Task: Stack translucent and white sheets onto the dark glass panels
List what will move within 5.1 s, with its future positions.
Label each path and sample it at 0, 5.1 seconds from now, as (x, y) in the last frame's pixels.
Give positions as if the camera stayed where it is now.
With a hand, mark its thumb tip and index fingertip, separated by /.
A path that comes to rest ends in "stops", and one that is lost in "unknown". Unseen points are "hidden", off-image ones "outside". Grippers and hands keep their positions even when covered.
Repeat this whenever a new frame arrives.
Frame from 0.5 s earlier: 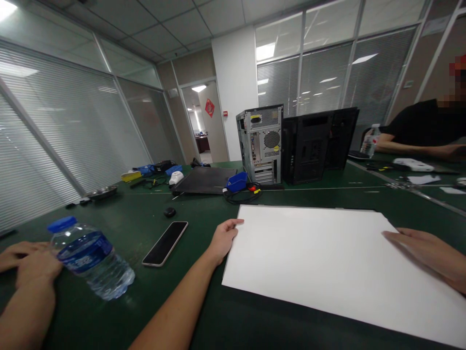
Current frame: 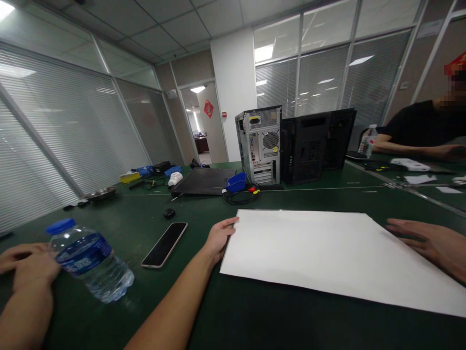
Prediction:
opaque white sheet: (317, 249) (455, 212)

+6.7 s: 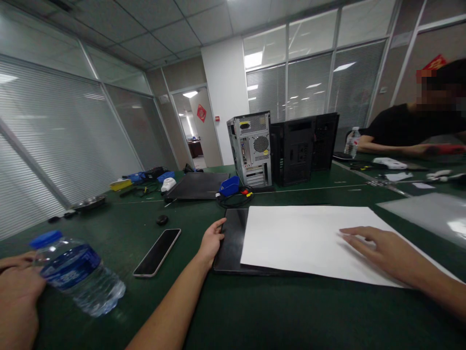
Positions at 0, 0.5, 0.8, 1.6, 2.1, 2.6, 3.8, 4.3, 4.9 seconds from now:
opaque white sheet: (320, 240) (286, 241) (284, 239) (289, 238) stops
glossy translucent sheet: (433, 214) (433, 214) (433, 214) (410, 219) (396, 223) (344, 233) (291, 237) stops
glossy translucent sheet: hidden hidden hidden hidden (464, 222) (464, 222) (464, 222) (464, 222) (444, 215)
right hand: (351, 240)/(343, 232) (343, 253)/(334, 231) (344, 249)/(338, 234) unknown

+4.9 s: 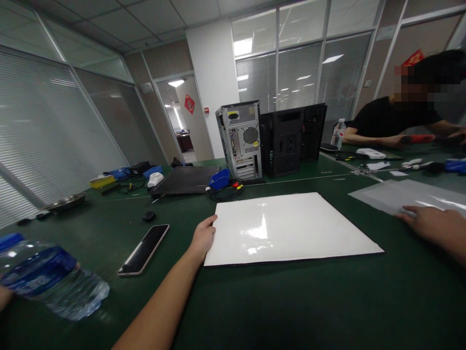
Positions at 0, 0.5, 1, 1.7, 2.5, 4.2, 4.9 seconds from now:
glossy translucent sheet: (415, 199) (408, 197) (318, 225) (283, 227) (278, 227) stops
matte frosted sheet: hidden (435, 200) (435, 200) (435, 200) (435, 200) (429, 202) (396, 205)
right hand: (397, 214)/(406, 209) (386, 207)/(388, 199) (325, 241)/(311, 222) (332, 233)/(323, 223) (332, 242)/(317, 224) (395, 211)/(399, 208) (366, 209)/(357, 196)

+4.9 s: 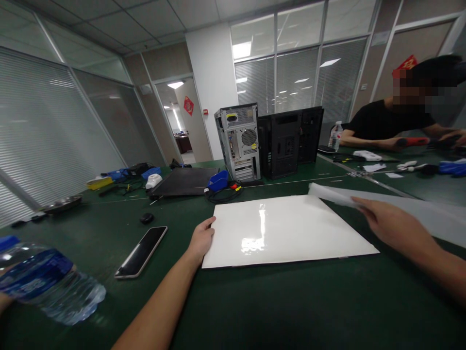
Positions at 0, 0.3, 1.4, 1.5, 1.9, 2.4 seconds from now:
matte frosted sheet: (390, 207) (332, 219) (283, 228) (278, 228) stops
right hand: (362, 211)/(353, 198) (322, 245)/(301, 233) (336, 229)/(332, 220) (333, 231)/(329, 221) (325, 237)/(319, 224) (326, 239)/(319, 224)

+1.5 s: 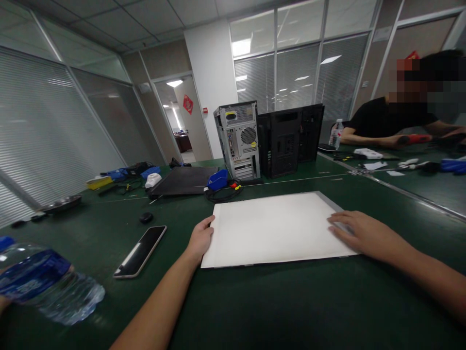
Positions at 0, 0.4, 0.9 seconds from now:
right hand: (334, 230)/(329, 220) (326, 236)/(320, 223) (326, 238)/(320, 223)

